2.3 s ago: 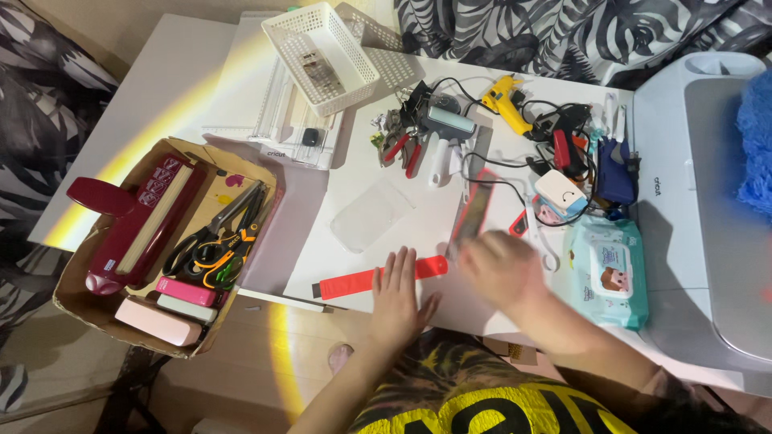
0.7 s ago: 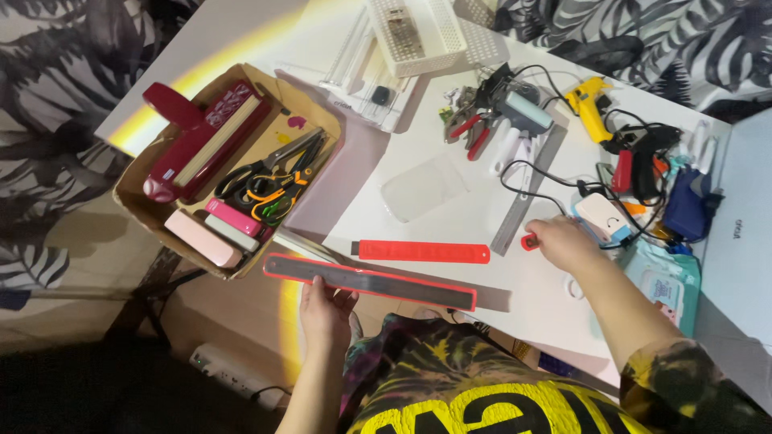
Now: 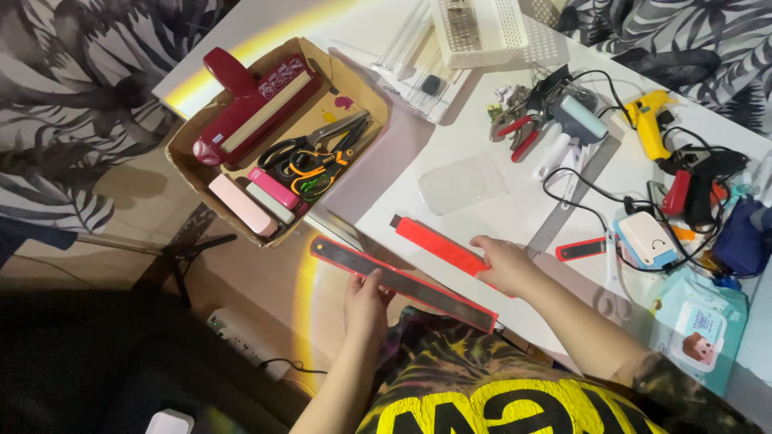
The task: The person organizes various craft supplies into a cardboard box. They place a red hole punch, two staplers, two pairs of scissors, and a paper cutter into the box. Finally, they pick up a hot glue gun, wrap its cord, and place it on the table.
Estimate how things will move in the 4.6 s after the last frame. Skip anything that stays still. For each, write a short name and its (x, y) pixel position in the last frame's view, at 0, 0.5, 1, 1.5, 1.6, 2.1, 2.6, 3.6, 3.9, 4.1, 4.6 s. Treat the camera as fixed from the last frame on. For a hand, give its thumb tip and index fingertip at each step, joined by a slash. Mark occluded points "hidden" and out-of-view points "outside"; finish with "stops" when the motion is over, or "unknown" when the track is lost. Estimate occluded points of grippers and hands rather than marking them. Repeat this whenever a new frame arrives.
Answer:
long steel ruler in red sleeve: (404, 285) (430, 253) (412, 242) (428, 256) (433, 259) (423, 252) (404, 235) (426, 238) (410, 235) (420, 228) (393, 221)
medium steel ruler in red sleeve: (444, 247) (458, 255) (416, 230) (424, 228) (427, 226) (429, 231) (442, 253) (437, 267) (418, 264) (419, 261) (380, 253)
short steel ruler in red sleeve: (586, 248) (586, 248) (586, 248) (586, 248) (586, 248) (586, 248) (586, 248) (517, 292) (483, 262) (438, 263) (384, 266)
left hand: (380, 272)/(373, 266) (445, 234)/(447, 220) (416, 220)/(410, 211) (430, 224)/(424, 216) (434, 222)/(429, 215) (394, 207)/(412, 203) (412, 211)/(417, 202) (439, 262)/(444, 253) (427, 251)/(431, 250) (434, 254)/(440, 247) (403, 277)/(418, 268)
right hand: (477, 280)/(475, 243) (485, 217)/(469, 213) (463, 301)/(459, 277) (464, 293)/(465, 269) (462, 289)/(466, 268) (481, 281)/(475, 248) (491, 298)/(488, 267) (482, 311)/(487, 312) (488, 253)/(493, 227) (443, 245)/(445, 222) (410, 226)/(414, 208)

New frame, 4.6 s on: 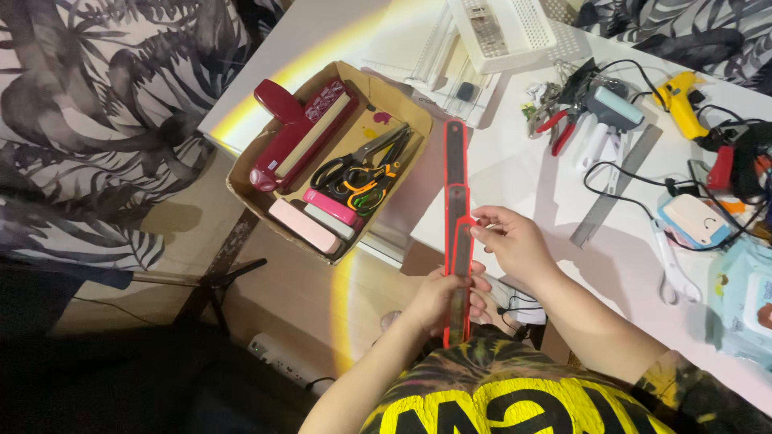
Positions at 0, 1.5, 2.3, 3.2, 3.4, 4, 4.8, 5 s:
long steel ruler in red sleeve: (456, 227) (439, 231) (428, 231) (448, 230) (431, 221) (388, 178) (369, 220) (370, 223)
medium steel ruler in red sleeve: (456, 259) (440, 255) hidden hidden hidden hidden hidden hidden
short steel ruler in red sleeve: (460, 271) (440, 264) hidden hidden hidden hidden hidden hidden
silver aluminium ruler: (616, 184) (510, 231) (439, 240) (446, 245) (428, 236) (383, 187) (370, 224) (370, 224)
left hand: (475, 280)/(486, 270) (429, 232)/(457, 246) (453, 250)/(458, 244) (459, 264)/(462, 252) (446, 254)/(448, 244) (387, 260)/(391, 249) (324, 268)/(312, 260) (330, 279)/(319, 265)
right hand: (473, 230)/(474, 213) (473, 313)/(477, 298) (455, 361)/(440, 320) (500, 288)/(485, 277) (475, 273)/(460, 261) (442, 146)/(433, 145) (416, 175)/(407, 182) (413, 175)/(409, 180)

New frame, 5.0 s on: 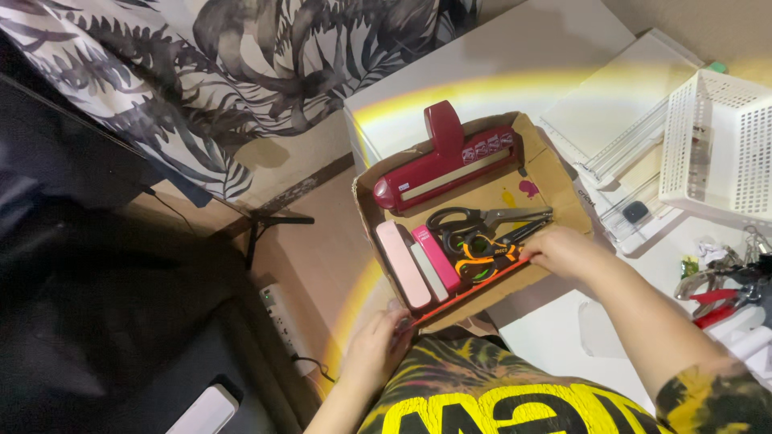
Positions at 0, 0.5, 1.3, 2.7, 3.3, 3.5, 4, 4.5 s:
long steel ruler in red sleeve: (470, 291) (473, 288) (477, 306) (456, 269) (420, 265) (416, 252) (348, 221) (340, 220)
silver aluminium ruler: (474, 297) (473, 299) (472, 302) (455, 264) (410, 265) (404, 252) (339, 231) (332, 233)
left hand: (411, 335)/(408, 315) (417, 333)/(410, 321) (427, 339)/(422, 313) (380, 282)/(377, 250) (381, 236)/(371, 236) (383, 235)/(373, 228) (323, 239)/(314, 239) (320, 239)/(311, 242)
right hand: (532, 260)/(524, 260) (533, 259)/(527, 260) (522, 265)/(506, 269) (547, 265)/(521, 256) (469, 288)/(454, 267) (469, 274)/(451, 259) (439, 178)/(433, 168) (422, 201)/(431, 174)

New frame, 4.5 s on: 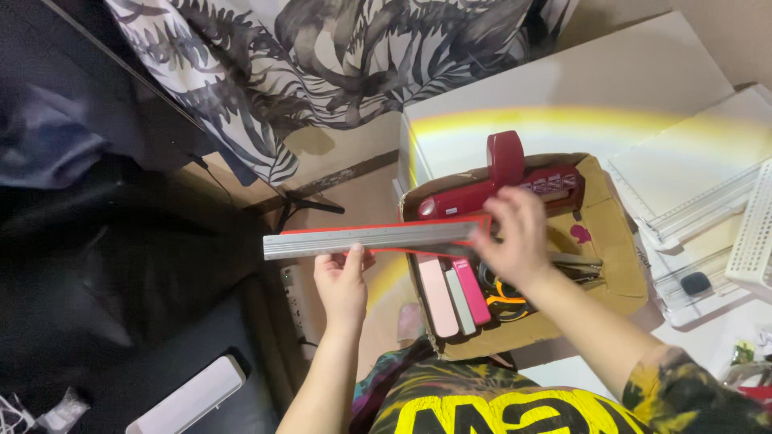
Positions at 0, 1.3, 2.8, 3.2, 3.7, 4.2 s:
long steel ruler in red sleeve: (381, 229) (377, 218) (489, 177) (484, 181) (487, 180) (490, 180)
silver aluminium ruler: (372, 240) (352, 233) (461, 189) (472, 203) (479, 199) (477, 192)
dark red hole punch: (497, 193) (495, 197) (515, 215) (518, 217) stops
left hand: (358, 244)/(350, 245) (350, 227)/(342, 220) (475, 219)/(443, 207) (463, 211)/(471, 187) (466, 197)/(479, 181) (471, 210)/(476, 165)
right hand: (469, 227)/(484, 201) (490, 171)/(510, 131) (515, 220)/(554, 190) (515, 225)/(556, 198) (519, 237)/(561, 224) (520, 235)/(561, 223)

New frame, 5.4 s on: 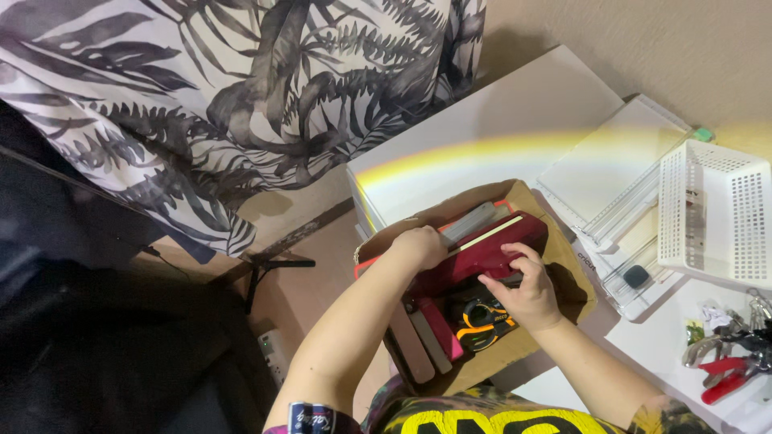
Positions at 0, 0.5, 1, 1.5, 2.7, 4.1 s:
long steel ruler in red sleeve: (442, 229) (439, 235) (437, 236) (438, 233) (416, 215) (392, 200)
silver aluminium ruler: (449, 231) (449, 233) (447, 234) (445, 227) (401, 228) hidden
dark red hole punch: (478, 256) (478, 255) (477, 256) (480, 255) (456, 219) (458, 227)
left hand: (449, 250)/(431, 243) (454, 251)/(437, 249) (453, 248)/(438, 248) (432, 239)/(433, 230) (413, 250)/(410, 215) outside/(581, 416)
right hand: (480, 277)/(512, 267) (482, 277)/(513, 268) (482, 278)/(515, 269) (485, 278)/(516, 269) (460, 234)/(475, 192) outside

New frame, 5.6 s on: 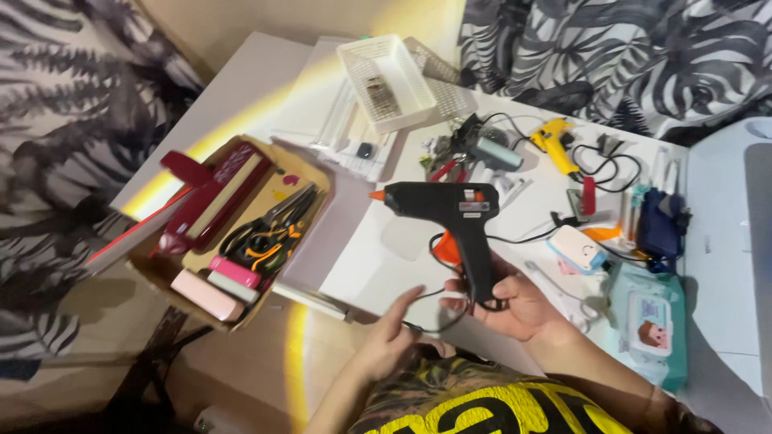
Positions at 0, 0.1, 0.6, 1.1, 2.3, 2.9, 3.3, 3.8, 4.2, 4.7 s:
black hot glue gun: (452, 217) (425, 236) (345, 347) (405, 326) (328, 289) (273, 397) (254, 359) (241, 371) outside (235, 368)
left hand: (413, 333)/(422, 290) (414, 357)/(428, 356) (296, 369)/(314, 374) (256, 397)/(256, 400) (306, 371)/(310, 351) (174, 407)/(173, 395) outside outside/(253, 426) (207, 373)/(208, 365) (252, 416)/(253, 408)
right hand: (493, 296)/(465, 258) (470, 316)/(435, 272) (390, 410)/(370, 350) (429, 386)/(421, 351) (385, 303)/(374, 301) (320, 383)/(304, 351) (298, 339)/(292, 325) (283, 336)/(279, 332) outside/(263, 419) (277, 349)/(272, 330)

